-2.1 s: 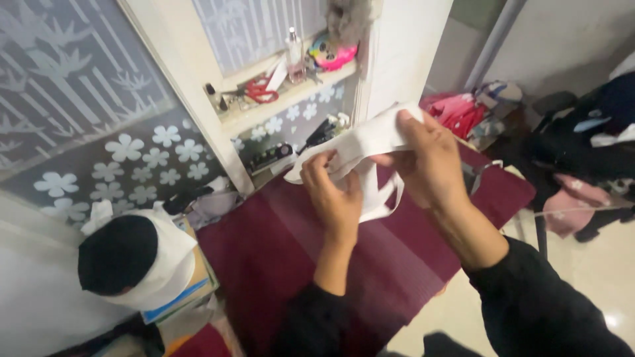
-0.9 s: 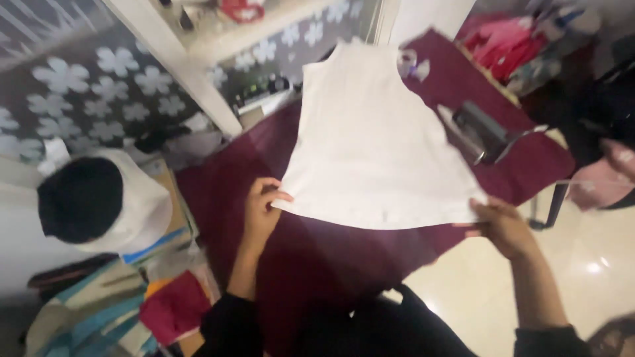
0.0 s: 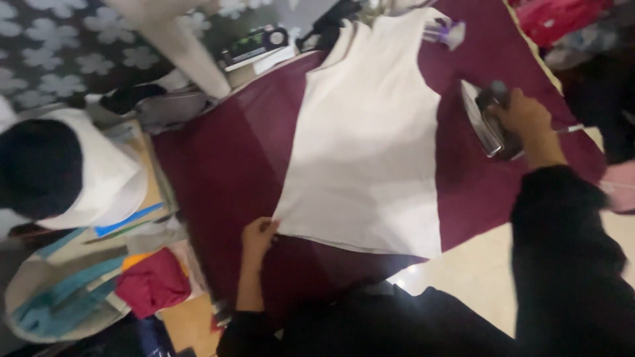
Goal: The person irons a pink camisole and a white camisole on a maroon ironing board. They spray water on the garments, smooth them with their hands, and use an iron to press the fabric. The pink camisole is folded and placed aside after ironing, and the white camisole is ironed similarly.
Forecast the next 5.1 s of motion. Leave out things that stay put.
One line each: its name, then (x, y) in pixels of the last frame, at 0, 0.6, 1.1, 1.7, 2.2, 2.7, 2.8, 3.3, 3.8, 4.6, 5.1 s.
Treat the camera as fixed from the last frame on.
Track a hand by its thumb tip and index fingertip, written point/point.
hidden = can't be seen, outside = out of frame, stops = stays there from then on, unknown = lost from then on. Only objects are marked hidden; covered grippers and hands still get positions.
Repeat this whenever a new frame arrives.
white camisole: (365, 149) (365, 142) (365, 142) (365, 142) (365, 142) (365, 142) (365, 142) (365, 142) (365, 142) (365, 142) (359, 176)
gray clothes iron: (493, 121) (316, 171) (293, 190) (293, 202) (369, 157) (376, 175) (387, 160) (398, 188) (409, 241) (495, 159) (495, 159)
left hand: (277, 221)/(274, 221) (270, 234)/(272, 239) (263, 236)/(265, 242) (239, 233)/(244, 241) (302, 203)/(288, 180) (298, 200)/(285, 180) (296, 201)/(283, 183) (286, 204)/(278, 204) (287, 204)/(277, 204) (300, 185)/(282, 176) (281, 229)/(267, 233)
right hand: (491, 103)/(515, 95) (316, 167)/(335, 158) (297, 181)/(320, 176) (298, 200)/(317, 191) (365, 158)/(384, 149) (372, 186)/(393, 180) (380, 164)/(402, 161) (396, 198)/(414, 192) (410, 256)/(415, 237) (446, 189)/(473, 181) (432, 256)/(438, 259)

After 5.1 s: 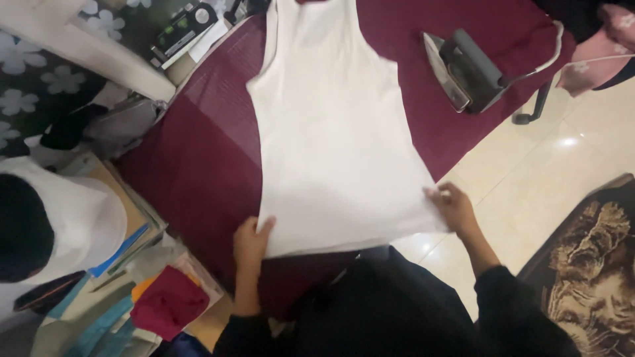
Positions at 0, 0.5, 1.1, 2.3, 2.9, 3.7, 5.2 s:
gray clothes iron: (463, 71) (456, 69) (393, 157) (393, 89) (372, 63) (296, 117) (320, 101)
left hand: (273, 218)/(262, 227) (343, 98)/(335, 100) (409, 84)/(404, 78) (344, 80)/(342, 71) (279, 202)/(275, 206) (273, 208)/(273, 213) (270, 209)/(269, 217)
right hand: (428, 191)/(435, 192) (452, 62)/(477, 41) (385, 163)/(398, 159) (389, 69)/(405, 73) (360, 71)/(379, 57) (283, 116)/(289, 98) (309, 106)/(320, 94)

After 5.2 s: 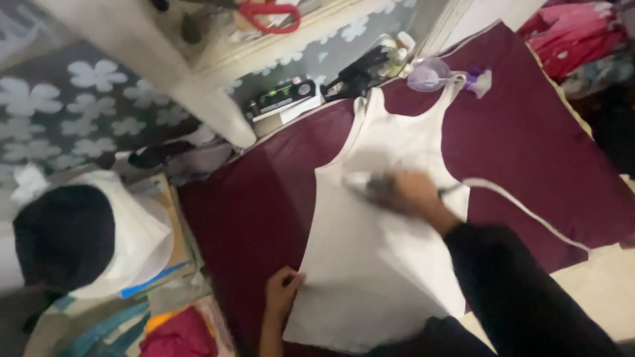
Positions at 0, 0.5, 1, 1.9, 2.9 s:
white camisole: (382, 226) (382, 226) (393, 239) (403, 293) (399, 282)
gray clothes iron: (383, 189) (517, 168) (525, 177) (513, 171) (386, 208)
left hand: (302, 274)/(299, 281) (310, 262)/(305, 263) (339, 241)/(333, 242) (358, 141)/(345, 146) (356, 128)/(350, 134)
right hand: (376, 194)/(387, 185) (508, 160)/(541, 146) (462, 248)/(469, 252) (505, 168)/(520, 155) (391, 214)/(394, 205)

